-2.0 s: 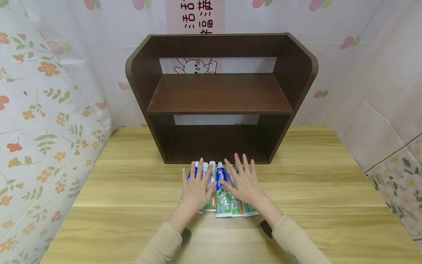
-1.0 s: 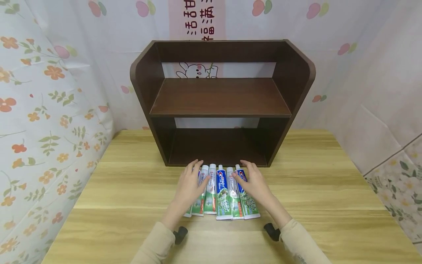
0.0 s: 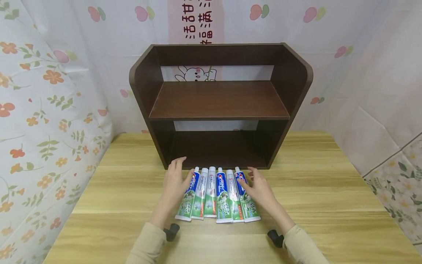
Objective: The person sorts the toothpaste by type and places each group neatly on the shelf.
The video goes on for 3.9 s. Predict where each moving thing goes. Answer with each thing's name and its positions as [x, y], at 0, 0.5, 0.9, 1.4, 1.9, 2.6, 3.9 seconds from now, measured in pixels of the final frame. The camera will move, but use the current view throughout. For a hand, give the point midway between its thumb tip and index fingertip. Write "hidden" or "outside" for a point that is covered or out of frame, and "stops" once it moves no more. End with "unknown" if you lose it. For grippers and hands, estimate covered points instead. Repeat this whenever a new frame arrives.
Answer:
left hand: [191, 164] [180, 160] [170, 156] [161, 153] stops
right hand: [246, 175] [248, 177] [248, 180] [247, 184] [246, 188] [245, 189] [247, 194]

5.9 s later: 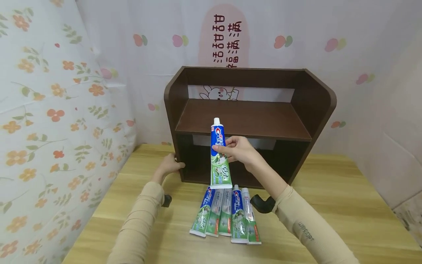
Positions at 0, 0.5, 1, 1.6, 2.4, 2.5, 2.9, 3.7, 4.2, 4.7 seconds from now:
blue and green toothpaste tube: [220, 155] [207, 132] [197, 115] stops
right hand: [220, 148] [210, 124] [203, 107] [202, 108] [237, 135] [240, 141] [249, 166] [254, 203] [250, 211] [254, 207]

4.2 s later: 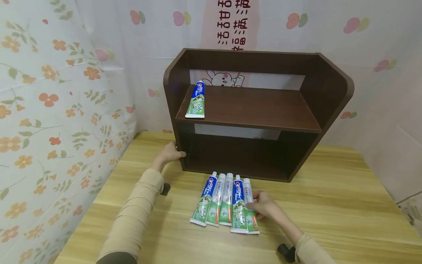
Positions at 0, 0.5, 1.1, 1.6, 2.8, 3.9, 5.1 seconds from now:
silver and green toothpaste tube: [251, 206] [254, 203] [236, 174] [217, 159] [203, 153] stops
right hand: [252, 204] [256, 201] [239, 171] [220, 158] [207, 154] [243, 165] [245, 195]

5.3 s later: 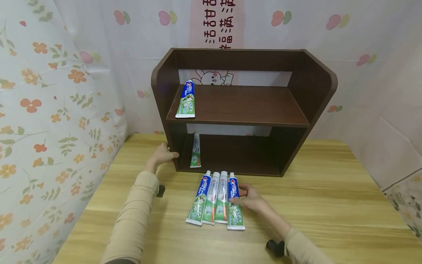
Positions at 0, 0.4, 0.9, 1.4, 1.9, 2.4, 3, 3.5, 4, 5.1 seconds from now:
blue and green toothpaste tube: [234, 202] [234, 203] [234, 203] [236, 204] [238, 197] [237, 188] [238, 171] [237, 151] [238, 120] [234, 102]
right hand: [237, 194] [234, 196] [234, 201] [236, 201] [238, 193] [238, 182] [238, 166] [238, 145] [240, 115] [238, 96]

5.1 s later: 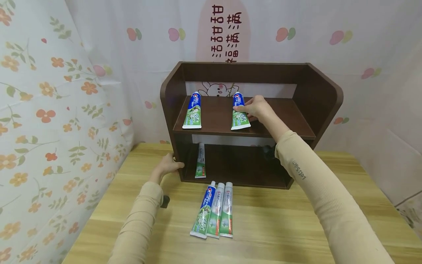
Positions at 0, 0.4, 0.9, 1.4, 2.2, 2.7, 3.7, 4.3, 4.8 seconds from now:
silver and green toothpaste tube: [228, 210] [228, 210] [228, 210] [228, 210] [228, 210] [228, 210] [227, 207] [232, 190] [232, 171]
right hand: [243, 107] [246, 108] [254, 110] [257, 131] [238, 174] [232, 192] [228, 203] [235, 182] [235, 164]

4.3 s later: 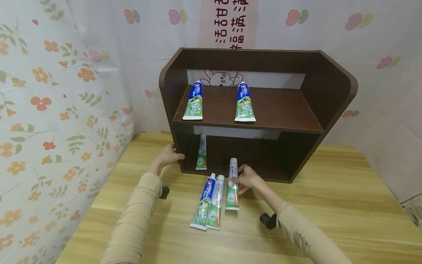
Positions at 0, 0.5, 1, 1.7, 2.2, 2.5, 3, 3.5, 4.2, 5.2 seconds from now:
silver and green toothpaste tube: [233, 184] [234, 165] [232, 157] stops
silver and green toothpaste tube: [216, 202] [216, 202] [216, 202] [216, 202] [216, 202] [216, 202] [216, 202] [216, 202] [221, 202] [253, 174]
right hand: [236, 176] [238, 158] [235, 150] [235, 153] [240, 165] [237, 172] [221, 192] [218, 195] [223, 199] [257, 171]

